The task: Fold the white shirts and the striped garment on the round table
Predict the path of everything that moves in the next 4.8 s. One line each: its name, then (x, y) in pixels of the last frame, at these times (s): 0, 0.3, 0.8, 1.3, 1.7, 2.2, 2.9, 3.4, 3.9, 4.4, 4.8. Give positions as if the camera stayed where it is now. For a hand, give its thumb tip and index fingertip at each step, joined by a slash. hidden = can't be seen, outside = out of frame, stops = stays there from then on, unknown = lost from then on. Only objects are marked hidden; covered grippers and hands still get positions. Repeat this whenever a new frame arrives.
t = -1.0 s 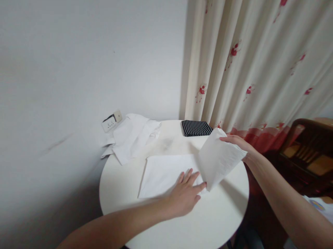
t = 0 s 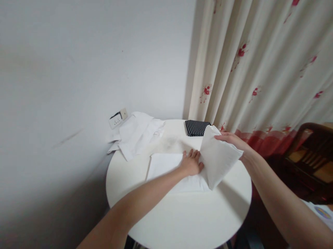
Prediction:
folded white shirt: (203, 163) (203, 164) (201, 164) (198, 161) (195, 161) (177, 171) (174, 173) (172, 172) (174, 172) stops
left hand: (203, 163)/(200, 152) (200, 162)/(197, 152) (201, 179)/(198, 166) (199, 180)/(197, 165) (199, 179)/(197, 167) (166, 148)/(170, 152) (157, 167)/(161, 160) (152, 167)/(153, 155) (170, 167)/(171, 158) (168, 157)/(171, 153) (168, 156)/(170, 152)
right hand: (214, 138)/(214, 139) (210, 138)/(211, 139) (214, 138)/(213, 138) (208, 133)/(208, 133) (201, 133)/(201, 134) (172, 148)/(170, 148) (181, 153)/(179, 147) (184, 162)/(182, 153) (184, 161)/(182, 154) (195, 188)/(185, 170) (200, 186)/(188, 166)

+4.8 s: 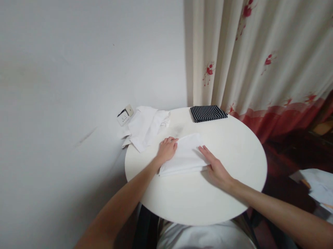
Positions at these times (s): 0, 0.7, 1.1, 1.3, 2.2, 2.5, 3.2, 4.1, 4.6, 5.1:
left hand: (176, 144)/(178, 140) (176, 144)/(178, 140) (175, 144)/(178, 140) (175, 144)/(178, 140) (176, 145)/(180, 142) (176, 145)/(180, 141) (176, 145)/(180, 141) (159, 148)/(158, 144) (168, 162)/(167, 160) (169, 147)/(162, 140)
right hand: (210, 168)/(197, 151) (181, 168)/(183, 155) (153, 210)/(151, 195) (172, 163)/(166, 159) (194, 138)/(195, 139) (202, 135)/(201, 135) (209, 142)/(210, 136) (217, 155)/(216, 148) (200, 153)/(207, 161) (199, 151)/(200, 152)

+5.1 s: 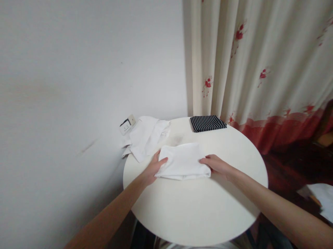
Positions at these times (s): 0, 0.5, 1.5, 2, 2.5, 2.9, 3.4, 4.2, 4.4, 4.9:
folded white shirt: (183, 162) (201, 128) (207, 118) (208, 120) (204, 121) (208, 122) stops
left hand: (169, 157)/(163, 150) (188, 130)/(182, 122) (199, 120)/(196, 113) (199, 120)/(198, 115) (194, 116)/(193, 115) (185, 121)/(185, 118) (182, 148)/(183, 142) (165, 141)/(167, 138) (142, 139)/(140, 135) (137, 144)/(130, 140)
right hand: (199, 162)/(199, 163) (217, 130)/(217, 128) (216, 117)/(217, 117) (213, 116)/(215, 115) (210, 118)/(212, 117) (192, 128)/(193, 123) (193, 144)/(194, 139) (197, 147)/(196, 145) stops

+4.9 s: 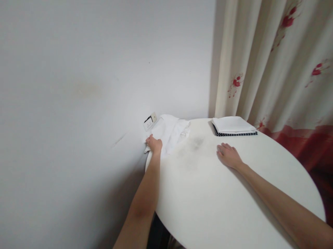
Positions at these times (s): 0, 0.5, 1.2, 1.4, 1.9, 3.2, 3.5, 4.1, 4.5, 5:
white button-up collared shirt: (169, 133) (169, 134) (174, 132) (174, 132) (175, 132) (194, 144) (196, 146) (205, 152) (201, 153) (202, 153)
left hand: (158, 140)/(152, 135) (158, 135)/(154, 135) (192, 142)/(196, 141) (192, 144)/(197, 142) (184, 143)/(185, 136) (179, 141)/(180, 133) (177, 135)/(180, 130) (176, 133)/(176, 130) (185, 145)/(184, 139) (172, 134)/(175, 132)
right hand: (219, 152)/(219, 149) (219, 152)/(218, 149) (219, 152)/(218, 148) (219, 152)/(218, 149) (219, 152)/(218, 148) (215, 155)/(211, 153) (222, 153)/(221, 155) (231, 144)/(226, 144) (205, 155)/(204, 154) (223, 138)/(219, 142)

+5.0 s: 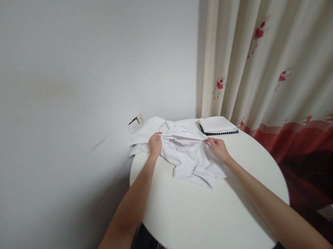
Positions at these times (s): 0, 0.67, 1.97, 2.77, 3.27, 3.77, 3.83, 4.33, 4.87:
white button-up collared shirt: (189, 154) (194, 149) (197, 149) (201, 169) (207, 197) (200, 191) (201, 191) (202, 191) (201, 179)
left hand: (159, 137)/(163, 134) (158, 139)/(149, 131) (151, 136)/(150, 130) (180, 171)/(181, 158) (175, 184)/(174, 172) (176, 154)/(177, 152) (172, 152)/(174, 150) (170, 153)/(170, 151) (179, 136)/(179, 138)
right hand: (208, 138)/(204, 142) (246, 134)/(255, 130) (235, 137)/(237, 131) (217, 174)/(219, 161) (224, 195)/(230, 192) (213, 146)/(212, 140) (215, 146)/(212, 139) (242, 150)/(242, 143) (235, 134)/(233, 129)

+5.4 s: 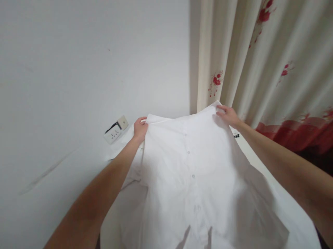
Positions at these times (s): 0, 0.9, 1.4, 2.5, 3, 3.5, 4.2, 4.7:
white button-up collared shirt: (193, 176) (194, 185) (198, 191) (195, 197) (195, 197) (195, 197) (194, 204) (195, 198)
left hand: (147, 126)/(148, 119) outside/(171, 239) outside (168, 228)/(174, 204) (165, 213)/(169, 195) (136, 191)/(141, 178) (114, 154)/(118, 156) (202, 199)/(204, 198)
right hand: (217, 113)/(217, 107) (245, 240)/(228, 225) outside (217, 248)/(206, 215) (205, 217)/(201, 192) (206, 216)/(201, 193) (202, 195)/(197, 187) (198, 175)/(191, 173)

